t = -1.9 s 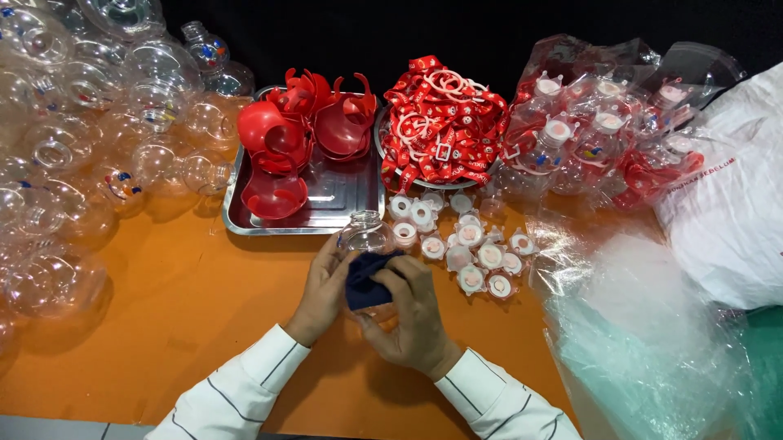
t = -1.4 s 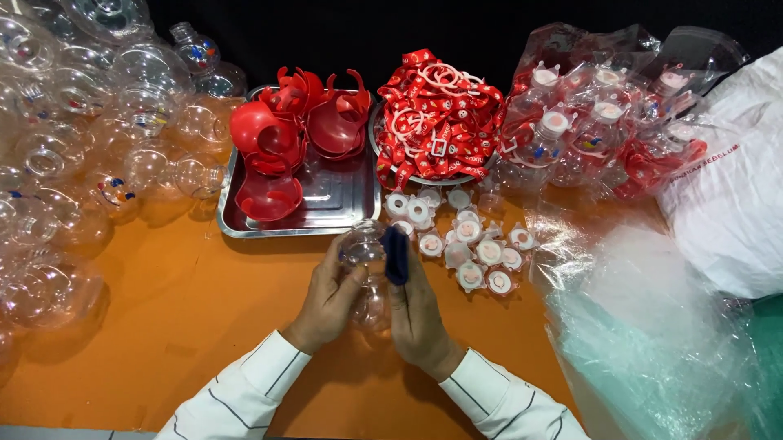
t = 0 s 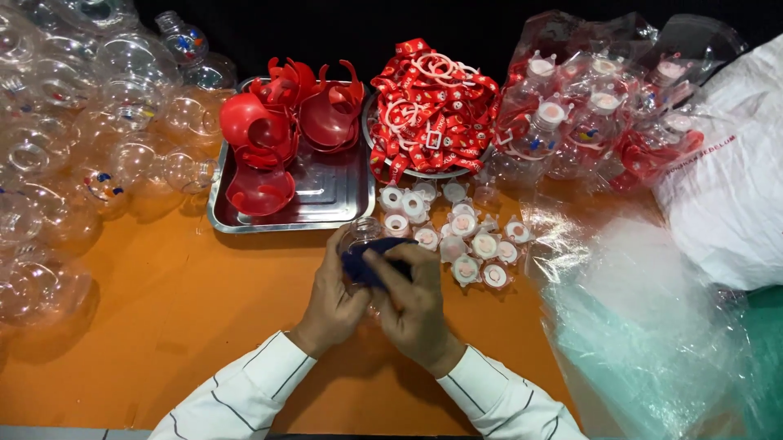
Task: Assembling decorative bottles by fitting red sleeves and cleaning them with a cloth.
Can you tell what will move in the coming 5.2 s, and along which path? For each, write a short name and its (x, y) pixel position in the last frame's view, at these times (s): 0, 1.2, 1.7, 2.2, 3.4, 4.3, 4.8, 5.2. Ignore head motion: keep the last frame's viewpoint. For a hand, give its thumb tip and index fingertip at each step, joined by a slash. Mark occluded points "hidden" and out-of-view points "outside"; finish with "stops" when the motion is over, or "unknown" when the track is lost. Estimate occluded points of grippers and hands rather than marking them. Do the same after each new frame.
clear gourd-shaped plastic bottle: (367, 269) (361, 269) (362, 266) (370, 268) (349, 256) (389, 300) (369, 260) (379, 273)
dark blue cloth: (371, 260) (373, 275) (378, 270) (403, 262) (348, 274) (394, 255) (398, 238) (412, 233)
left hand: (364, 286)/(352, 225) (334, 260)/(342, 223) (352, 255)/(345, 220) (352, 250)/(357, 217) (307, 241)/(332, 229) (413, 322)/(375, 251) (365, 264)/(349, 231) (372, 272)/(363, 233)
right hand: (375, 281)/(371, 251) (354, 316)/(357, 283) (358, 317)/(369, 267) (397, 264)/(394, 260) (356, 314)/(344, 276) (395, 246)/(399, 267) (400, 255)/(399, 227) (417, 234)/(417, 226)

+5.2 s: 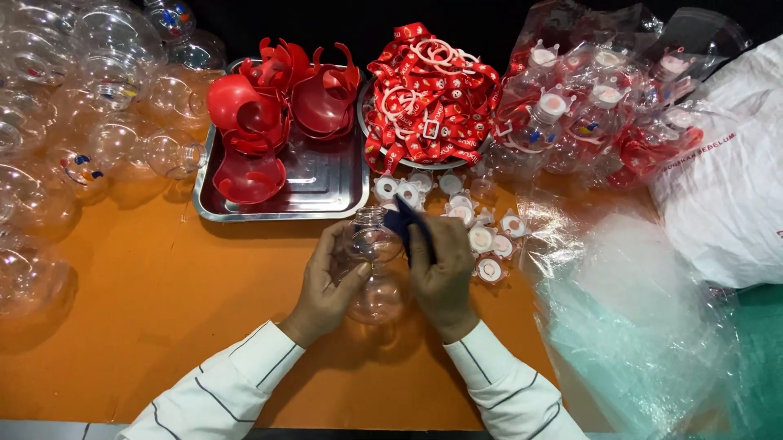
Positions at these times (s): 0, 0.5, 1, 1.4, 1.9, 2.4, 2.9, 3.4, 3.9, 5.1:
clear gourd-shaped plastic bottle: (374, 266) (354, 258) (352, 262) (357, 263) (365, 250) (361, 251) (358, 253) (351, 256) (353, 261) (362, 278)
dark blue cloth: (409, 226) (380, 237) (383, 243) (364, 254) (388, 236) (393, 238) (392, 240) (380, 246) (361, 263) (382, 243)
left hand: (367, 265)/(358, 224) (330, 247)/(332, 213) (333, 260)/(339, 217) (329, 256)/(339, 219) (338, 240)/(341, 208) (340, 245)/(336, 201) (335, 246)/(340, 207) (321, 229)/(342, 210) (324, 239)/(340, 217) (340, 252)/(361, 226)
right hand: (414, 227)/(414, 219) (387, 263)/(378, 244) (360, 290)/(375, 249) (338, 322)/(349, 271) (347, 306)/(389, 243) (358, 311)/(389, 242) (357, 311)/(388, 244) (351, 302)/(373, 242) (366, 294)/(359, 267) (368, 277)/(371, 246)

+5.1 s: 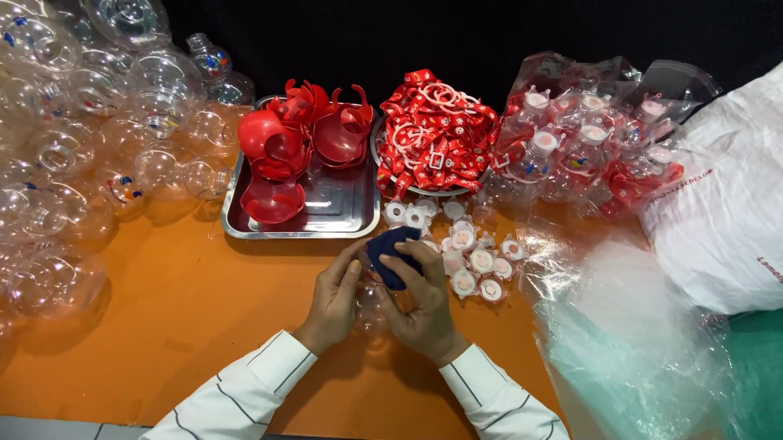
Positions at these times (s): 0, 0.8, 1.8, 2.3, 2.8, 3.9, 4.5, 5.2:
clear gourd-shaped plastic bottle: (373, 287) (377, 318) (362, 271) (361, 269) (363, 271) (368, 276) (367, 272) (387, 300)
dark blue cloth: (393, 255) (397, 274) (351, 286) (388, 267) (392, 275) (405, 269) (394, 267) (428, 253)
left hand: (354, 264)/(373, 242) (376, 279)/(395, 253) (329, 253)/(346, 241) (329, 253)/(350, 230) (334, 257)/(360, 241) (368, 272)/(363, 241) (352, 254)/(360, 248) (390, 306)/(386, 255)
right hand: (379, 286)/(383, 257) (414, 264)/(387, 276) (352, 313)/(341, 285) (392, 284)/(390, 258) (389, 291)/(391, 263) (392, 277)/(405, 273) (396, 281)/(394, 260) (422, 255)/(420, 252)

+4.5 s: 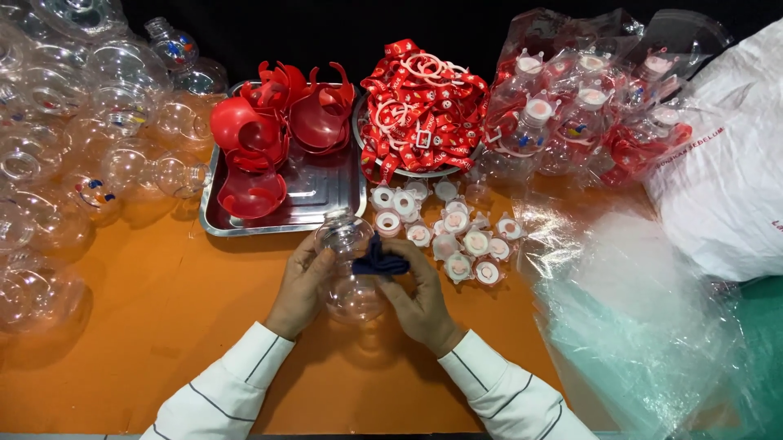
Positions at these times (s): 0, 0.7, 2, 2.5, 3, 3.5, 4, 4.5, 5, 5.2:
clear gourd-shaped plastic bottle: (350, 266) (375, 295) (377, 290) (367, 284) (348, 270) (356, 272) (352, 256) (351, 264) (354, 283) (358, 298)
dark blue cloth: (379, 259) (416, 241) (415, 238) (396, 245) (369, 259) (373, 272) (381, 246) (384, 249) (375, 242) (363, 264)
left hand: (333, 249)/(342, 241) (378, 300)/(372, 246) (351, 273)/(367, 248) (352, 267)/(370, 246) (318, 250)/(355, 238) (340, 256)/(356, 242) (326, 243)/(354, 227) (343, 273)/(351, 238) (348, 282)/(358, 255) (364, 316)/(373, 271)
right hand: (382, 275)/(379, 252) (410, 244)/(407, 241) (432, 237)/(417, 231) (402, 258)/(399, 243) (356, 313)/(361, 273) (332, 334)/(340, 293) (361, 292)/(375, 251) (379, 286)/(383, 246) (380, 280)/(376, 242) (354, 297)/(351, 266)

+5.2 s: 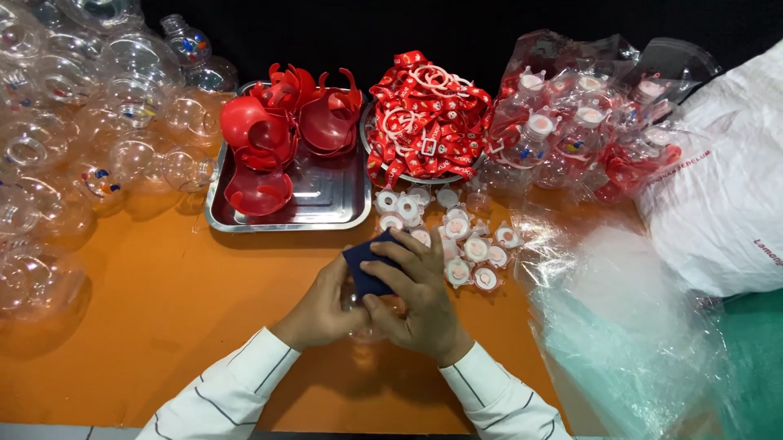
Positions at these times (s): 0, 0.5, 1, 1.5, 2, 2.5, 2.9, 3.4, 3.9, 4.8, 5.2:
clear gourd-shaped plastic bottle: (366, 297) (379, 308) (376, 281) (369, 284) (378, 285) (364, 279) (360, 277) (364, 273) (361, 277) (362, 272) (366, 279)
dark blue cloth: (373, 263) (405, 275) (443, 235) (396, 259) (403, 258) (392, 266) (371, 278) (397, 259) (390, 269) (376, 272) (405, 258)
left hand: (369, 315)/(380, 271) (380, 328)/(375, 276) (362, 286)/(360, 256) (366, 285)/(369, 266) (369, 279)/(373, 253) (344, 251)/(366, 239) (335, 249)/(363, 242) (340, 251)/(365, 233) (337, 255)/(364, 245) (338, 251)/(359, 252) (339, 254)/(364, 254)
right hand: (363, 295)/(362, 264) (412, 251)/(402, 258) (458, 236)/(442, 225) (391, 281)/(397, 264) (379, 281)/(393, 237) (386, 287)/(383, 280) (365, 306)/(367, 278) (394, 278)/(389, 261) (390, 286)/(384, 277) (373, 293)/(370, 278) (406, 263)/(393, 265)

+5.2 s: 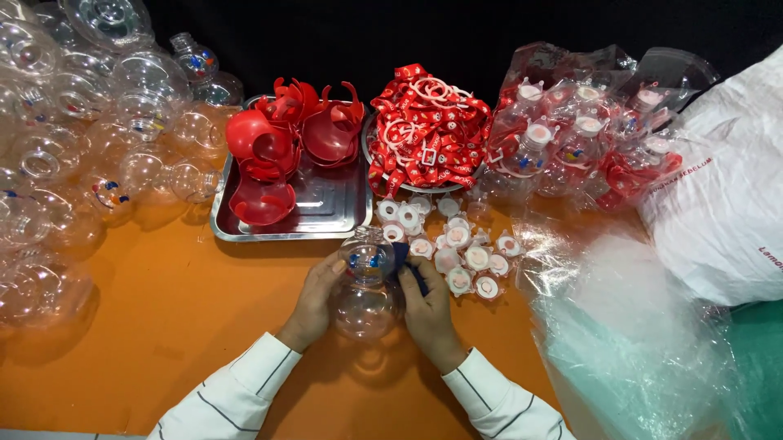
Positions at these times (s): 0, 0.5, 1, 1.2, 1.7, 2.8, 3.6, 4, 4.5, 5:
clear gourd-shaped plastic bottle: (367, 285) (366, 301) (398, 314) (391, 301) (372, 268) (371, 267) (360, 258) (368, 258) (359, 258) (330, 244)
dark blue cloth: (406, 264) (369, 276) (409, 275) (409, 262) (406, 262) (408, 271) (398, 267) (404, 261) (382, 272) (355, 283)
left hand: (341, 260)/(366, 260) (387, 307)/(385, 292) (402, 348)/(390, 250) (390, 327)/(374, 244) (362, 278)/(354, 238) (336, 262)/(356, 246) (327, 254)/(360, 242) (378, 286)/(363, 233) (349, 263)/(354, 231) (290, 235)/(346, 229)
right hand: (406, 269)/(394, 271) (371, 284)/(357, 263) (423, 261)/(411, 274) (427, 248)/(416, 251) (408, 274)/(395, 260) (403, 281)/(399, 266) (350, 318)/(389, 247) (362, 313)/(403, 250) (359, 312)/(365, 268) (362, 320)/(339, 301)

